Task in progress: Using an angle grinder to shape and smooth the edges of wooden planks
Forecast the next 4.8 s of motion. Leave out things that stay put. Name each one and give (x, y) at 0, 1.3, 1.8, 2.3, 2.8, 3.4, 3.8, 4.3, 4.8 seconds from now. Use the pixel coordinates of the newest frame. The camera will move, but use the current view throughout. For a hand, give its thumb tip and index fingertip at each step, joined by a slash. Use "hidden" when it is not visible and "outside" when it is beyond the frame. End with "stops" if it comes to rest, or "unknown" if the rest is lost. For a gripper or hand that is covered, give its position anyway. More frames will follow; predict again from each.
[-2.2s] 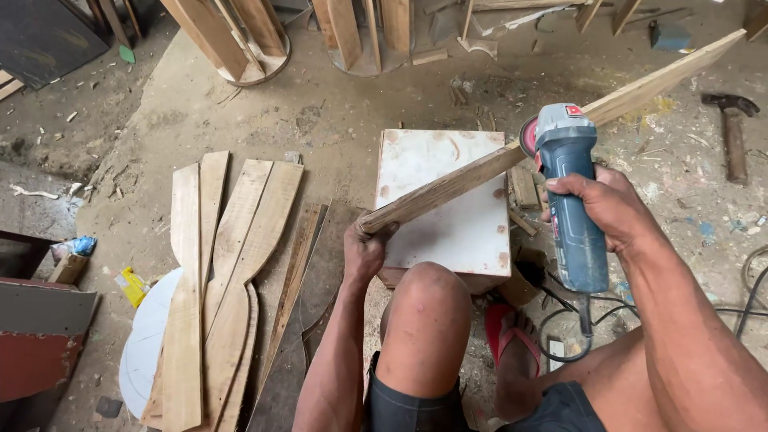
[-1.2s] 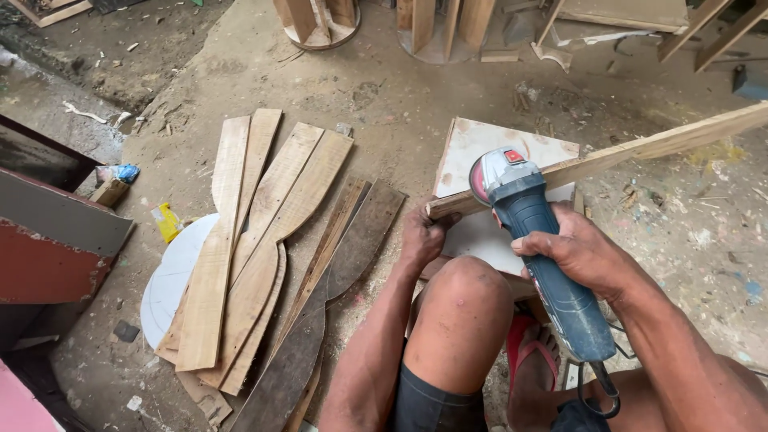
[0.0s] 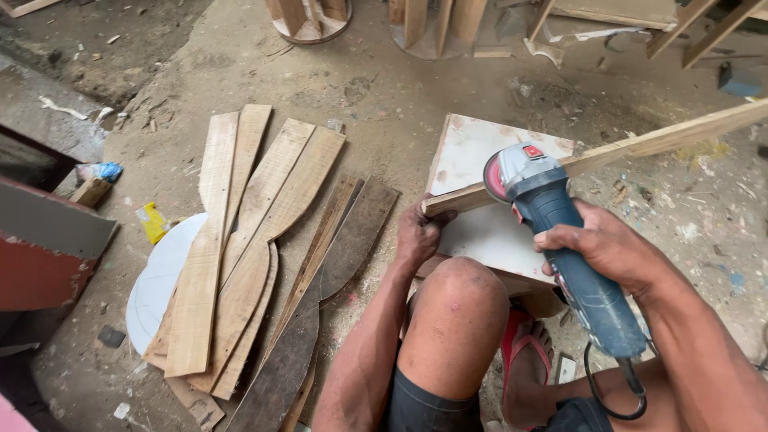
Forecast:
blue angle grinder: (562, 242) (601, 217) (548, 237) (498, 240) (542, 232) (660, 190) (567, 225) (515, 240) (663, 191)
light curved wooden plank: (596, 157) (625, 145) (597, 160) (584, 158) (614, 152) (627, 151) (629, 145) (625, 145) (623, 150)
left hand: (445, 217)/(451, 203) (448, 216)/(456, 203) (454, 218)/(457, 209) (454, 215)/(456, 210) (457, 215)/(454, 213) (456, 214)/(457, 203) (468, 208)/(458, 212) (458, 207)/(459, 209) (456, 211)/(453, 198)
right hand: (548, 241)/(533, 218) (587, 209)/(580, 198) (532, 233)/(522, 215) (474, 238)/(478, 221) (515, 227)/(521, 214) (641, 179)/(634, 175) (538, 214)/(542, 199) (496, 242)/(502, 225) (650, 180)/(647, 175)

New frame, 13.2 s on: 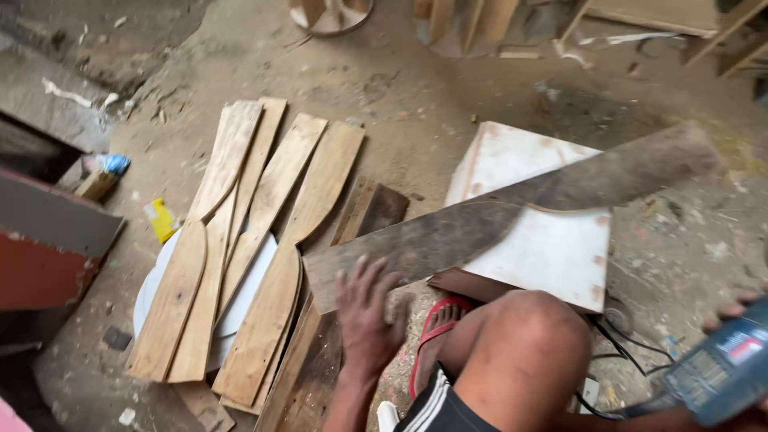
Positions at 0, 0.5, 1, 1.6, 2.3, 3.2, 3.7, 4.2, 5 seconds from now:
blue angle grinder: hidden (725, 299) (649, 275) (568, 250) (662, 230) (762, 187) (702, 209) (573, 240) (644, 239)
dark weathered curved plank: (510, 210) (471, 216) (504, 221) (510, 219) (511, 220) (510, 216) (512, 218) (505, 219) (513, 216)
left hand: (401, 297)/(396, 278) (472, 248)/(429, 210) (509, 239)/(478, 211) (505, 236)/(477, 210) (505, 244)/(479, 215) (510, 242)/(480, 212) (513, 240)/(478, 211) (500, 240)/(477, 221) (501, 238)/(479, 220)

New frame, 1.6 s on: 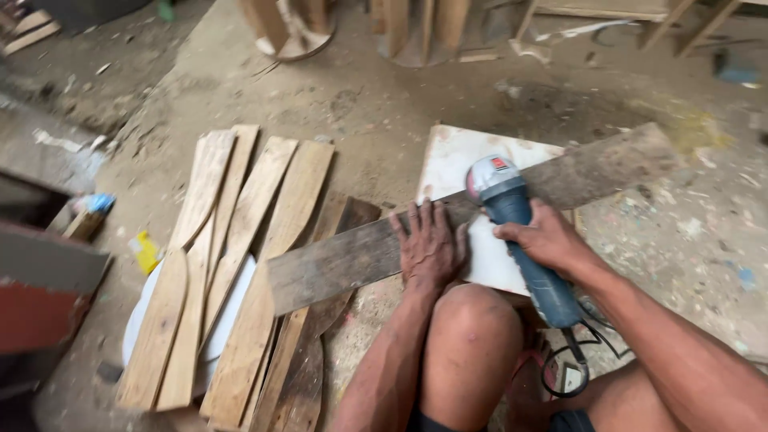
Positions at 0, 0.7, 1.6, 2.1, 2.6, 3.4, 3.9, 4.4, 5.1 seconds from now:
blue angle grinder: (522, 238) (615, 212) (713, 164) (654, 189) (527, 227) (594, 222) (596, 233) (587, 223) (665, 197)
right hand: (497, 232)/(516, 226) (594, 200)/(609, 201) (694, 152)/(707, 164) (629, 177)/(641, 180) (501, 219)/(513, 219) (557, 210)/(575, 210) (567, 220)/(581, 215) (557, 214)/(573, 212) (639, 180)/(648, 183)

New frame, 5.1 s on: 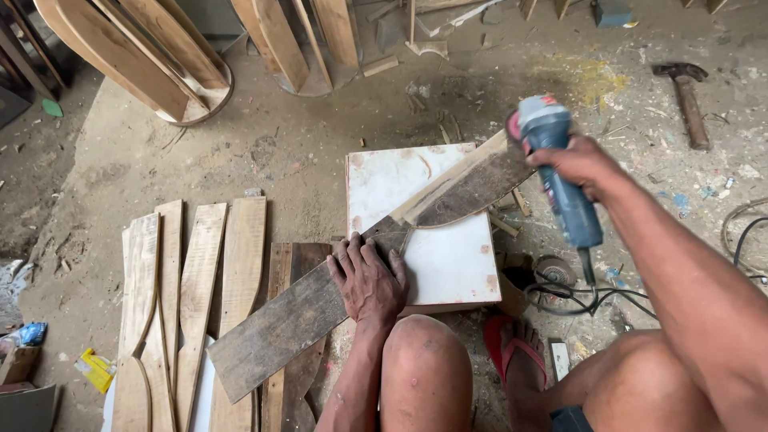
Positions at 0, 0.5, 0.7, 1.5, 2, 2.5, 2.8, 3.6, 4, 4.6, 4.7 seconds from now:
blue angle grinder: (559, 169) (541, 191) (505, 225) (561, 203) (499, 232) (547, 198) (472, 239) (511, 242) (484, 260) (555, 230) (526, 241)
right hand: (531, 161)/(543, 160) (518, 183)/(532, 174) (478, 225)/(490, 210) (534, 198)/(544, 195) (461, 236)/(484, 216) (523, 189)/(536, 186) (439, 244)/(458, 224) (476, 242)/(495, 227) (454, 259)/(474, 242) (525, 225)/(546, 216) (489, 241)/(512, 231)

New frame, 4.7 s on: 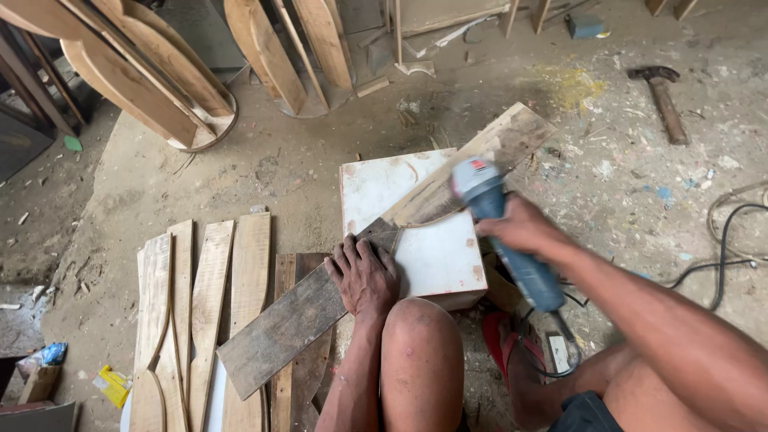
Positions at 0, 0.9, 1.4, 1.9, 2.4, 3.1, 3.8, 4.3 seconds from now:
blue angle grinder: (506, 233) (545, 215) (490, 249) (540, 225) (462, 258) (568, 179) (470, 238) (564, 166)
right hand: (471, 235)/(494, 225) (512, 212)/(540, 201) (454, 249)/(481, 234) (499, 224)/(531, 212) (428, 259)/(454, 240) (545, 172)/(562, 172) (436, 248)/(456, 228) (543, 159)/(556, 161)

